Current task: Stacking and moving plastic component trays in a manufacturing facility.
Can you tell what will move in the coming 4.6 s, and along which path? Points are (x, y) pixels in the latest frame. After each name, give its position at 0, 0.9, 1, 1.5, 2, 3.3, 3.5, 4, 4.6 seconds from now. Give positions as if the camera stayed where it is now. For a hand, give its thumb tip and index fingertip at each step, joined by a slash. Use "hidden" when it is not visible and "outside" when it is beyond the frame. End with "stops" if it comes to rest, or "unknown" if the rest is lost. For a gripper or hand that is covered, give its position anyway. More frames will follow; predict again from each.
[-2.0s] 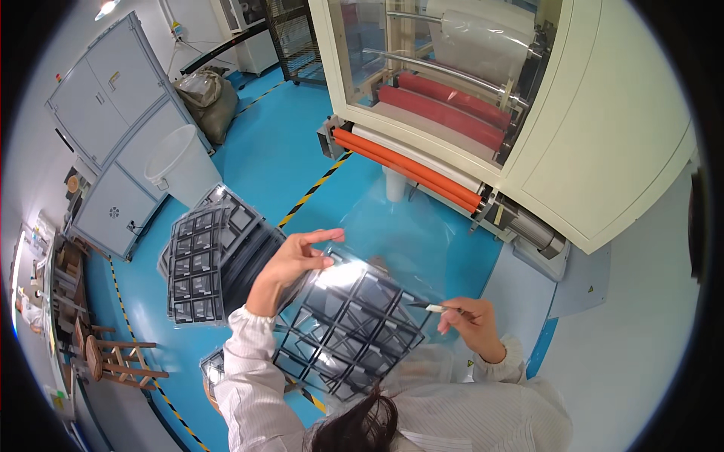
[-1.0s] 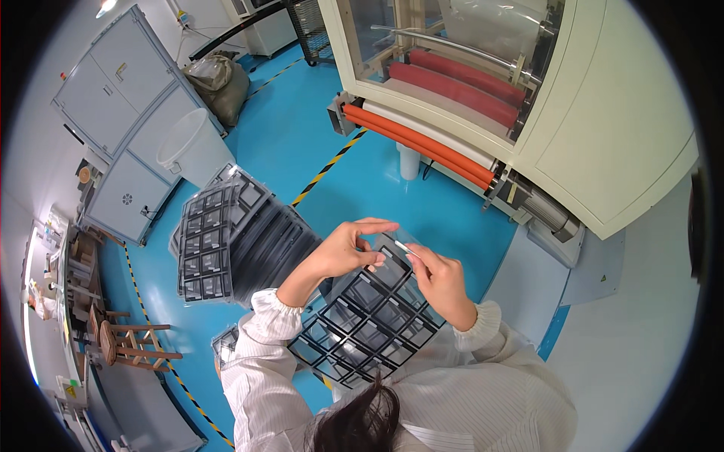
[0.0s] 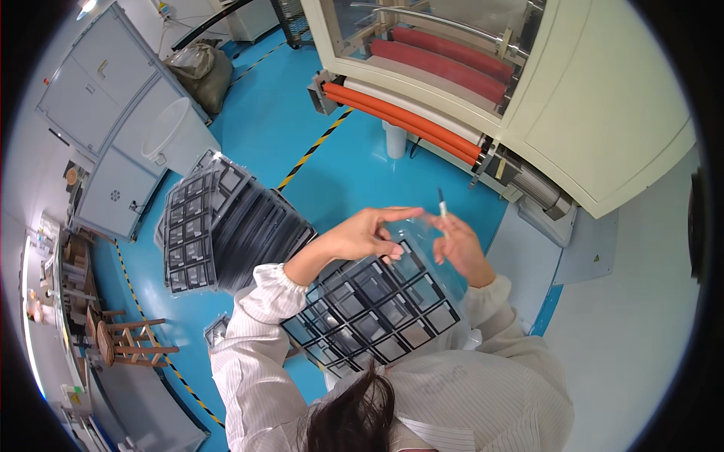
clear sheet with black grid: (371, 307) (334, 316) (332, 315) (318, 329) (331, 330) stops
white-handled knife: (443, 209) (396, 247) (392, 256) (384, 263) (401, 238) (415, 247) (407, 245) (315, 315) (306, 324)
clear sheet with black grid: (216, 331) (216, 331) (216, 331) (216, 331) (235, 359) (278, 346) (287, 341) (261, 355) (269, 355)
left hand: (401, 251)/(420, 213) (356, 276)/(348, 251) (329, 283)/(313, 262) (311, 325)/(315, 325) (268, 376)/(271, 371) (288, 338)/(271, 325) (296, 339)/(277, 315) (309, 342)/(285, 312) (310, 345)/(284, 313)
right hand: (449, 220)/(437, 224) (403, 251)/(398, 256) (397, 261)/(394, 266) (391, 268)/(389, 274) (405, 246)/(401, 247) (420, 252)/(412, 260) (412, 252)/(406, 258) (334, 312)/(313, 310) (327, 319)/(302, 320)

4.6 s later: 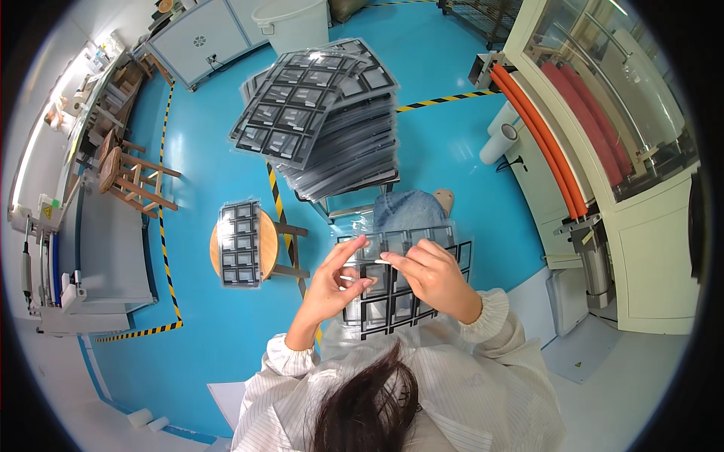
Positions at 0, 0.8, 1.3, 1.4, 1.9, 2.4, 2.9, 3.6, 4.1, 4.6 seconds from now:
white-handled knife: (385, 261) (432, 209) (474, 214) (487, 215) (488, 231) (489, 232) (492, 233) (486, 228) stops
clear sheet with black grid: (396, 282) (369, 270) (381, 241) (389, 239) (388, 273) (250, 252) (228, 242) (228, 242) (228, 242) hidden
bunch of black grid sheets: (292, 105) (292, 105) (292, 105) (292, 105) (292, 105) (292, 105) (292, 105) (259, 110) (189, 206) (240, 245)
left hand: (366, 284)/(364, 237) (302, 278)/(280, 231) (303, 257)/(298, 236) (308, 255)/(306, 235) (314, 248)/(318, 238) (217, 293)/(219, 284) (249, 204)/(268, 195) (231, 172)/(239, 173) (199, 259)/(204, 265) (268, 282)/(241, 279)
right hand: (406, 268)/(387, 255) (444, 221)/(439, 209) (481, 222)/(478, 218) (490, 225)/(485, 224) (493, 240)/(485, 241) stops

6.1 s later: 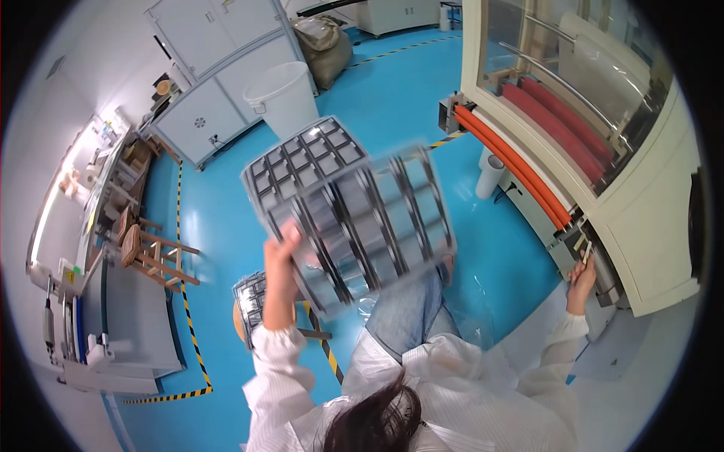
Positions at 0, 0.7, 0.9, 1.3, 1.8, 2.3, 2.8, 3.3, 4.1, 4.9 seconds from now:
clear sheet with black grid: (362, 232) (304, 167) stops
left hand: (298, 231)/(306, 222) (262, 179)/(242, 186) (243, 174)/(231, 180) (233, 166)/(241, 164) (237, 166)/(243, 167) (284, 308)/(288, 304) (363, 356)/(360, 346) (345, 376)/(343, 368) (342, 346)/(341, 332) (376, 343)/(363, 299)
right hand: (592, 255)/(580, 250) (424, 236)/(430, 202) (368, 181)/(373, 139) (352, 182)/(368, 150) (350, 176)/(366, 157) (496, 314)/(501, 314) (503, 286)/(497, 282) (486, 305)/(479, 300) (527, 346)/(524, 339) (456, 267)/(455, 266)

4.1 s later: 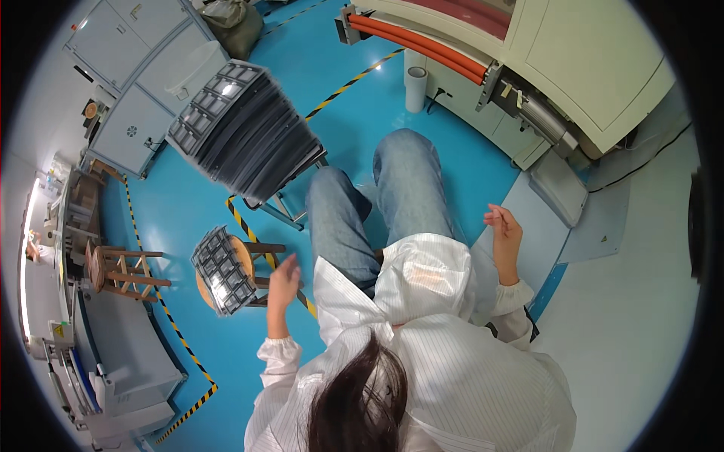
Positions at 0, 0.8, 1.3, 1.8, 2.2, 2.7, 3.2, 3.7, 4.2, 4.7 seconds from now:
clear plastic film: (419, 202) (419, 202) (419, 202) (419, 202) (419, 202) (420, 231) (414, 200) (419, 204) (387, 144) outside
crumpled clear plastic film: (331, 230) (331, 230) (378, 183) (395, 205) (373, 183) (428, 283) (425, 226) (426, 227) (402, 175) (290, 6)
left hand: (297, 269)/(293, 255) (335, 261)/(311, 221) (314, 273)/(289, 246) (271, 331)/(242, 325) (276, 311)/(250, 296) (298, 304)/(273, 284) (288, 297)/(264, 269) (307, 277)/(283, 237) (297, 261)/(295, 239) (275, 260)/(277, 260)
right hand: (494, 213)/(488, 208) (398, 166)/(398, 167) (363, 190)/(359, 177) (380, 202)/(379, 196) (360, 186)/(359, 182) (420, 270)/(432, 272) (429, 223)/(435, 219) (414, 236)/(419, 229) (398, 185)/(403, 178) (306, 14)/outside

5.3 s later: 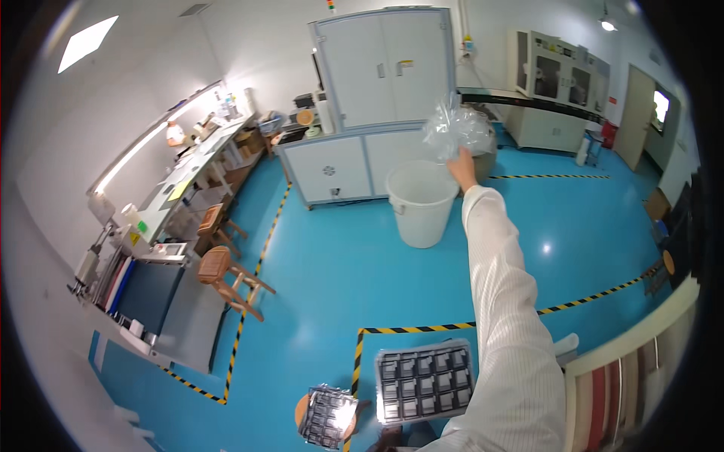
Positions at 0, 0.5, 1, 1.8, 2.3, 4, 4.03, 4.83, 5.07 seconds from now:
clear plastic film: (457, 131) (401, 196) hidden hidden hidden hidden hidden hidden hidden
crumpled clear plastic film: (457, 131) (401, 196) hidden hidden hidden hidden hidden hidden hidden
left hand: (333, 425)/(328, 421) outside outside outside outside (454, 345)/(431, 343) (453, 344)/(431, 343) (404, 346)/(386, 351) (399, 360)/(376, 366)
right hand: (441, 162)/(450, 144) (420, 306)/(414, 305) (389, 373)/(382, 374) (352, 414)/(346, 416) (401, 390)/(395, 386) (463, 397)/(455, 397) (463, 396)/(455, 396) (451, 411)/(447, 414) (403, 427)/(402, 421)

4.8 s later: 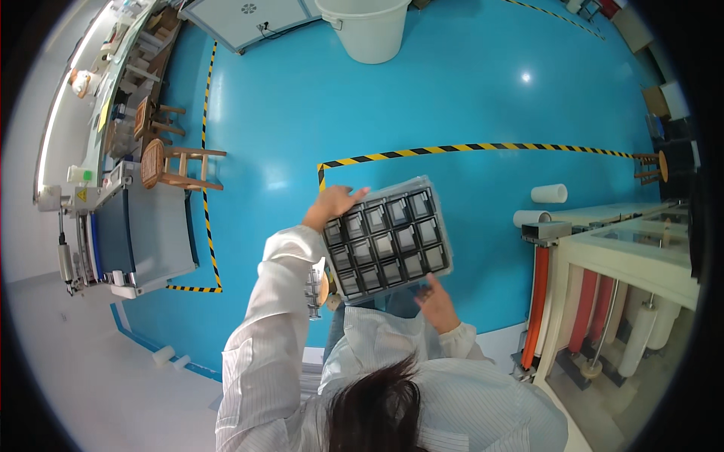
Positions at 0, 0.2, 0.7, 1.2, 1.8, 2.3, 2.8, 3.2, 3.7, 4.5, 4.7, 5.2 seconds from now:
clear sheet with black grid: (385, 241) (385, 241) (385, 241) (385, 241) (385, 241) (385, 241) (385, 241) (385, 241) (399, 248) (388, 245) (390, 247) (384, 248)
tall stack of grid sheets: (385, 241) (385, 241) (385, 241) (385, 241) (385, 241) (385, 241) (385, 241) (385, 241) (391, 242) stops
wooden stool with woven seat pad: (391, 361) (391, 361) (391, 361) (391, 361) (391, 367) (438, 327) (446, 325) stops
left hand: (368, 190)/(350, 194) (363, 210)/(339, 215) (361, 199)/(342, 187) (337, 175)/(325, 161) (339, 185)/(327, 172) (338, 195)/(326, 186) (342, 201)/(338, 194) (374, 195)/(367, 181) (436, 199)/(407, 183) (312, 235)/(319, 230) (334, 241)/(349, 241) (332, 238)/(344, 232)
right hand: (433, 277)/(429, 280) (380, 293)/(378, 283) (369, 266)/(363, 259) (369, 306)/(375, 298) (413, 359)/(416, 353) (443, 313)/(452, 301) (470, 270)/(472, 264) (459, 287)/(453, 280) (423, 288)/(424, 268) (451, 232)/(448, 225) (446, 228)/(443, 229) (447, 236)/(440, 236)

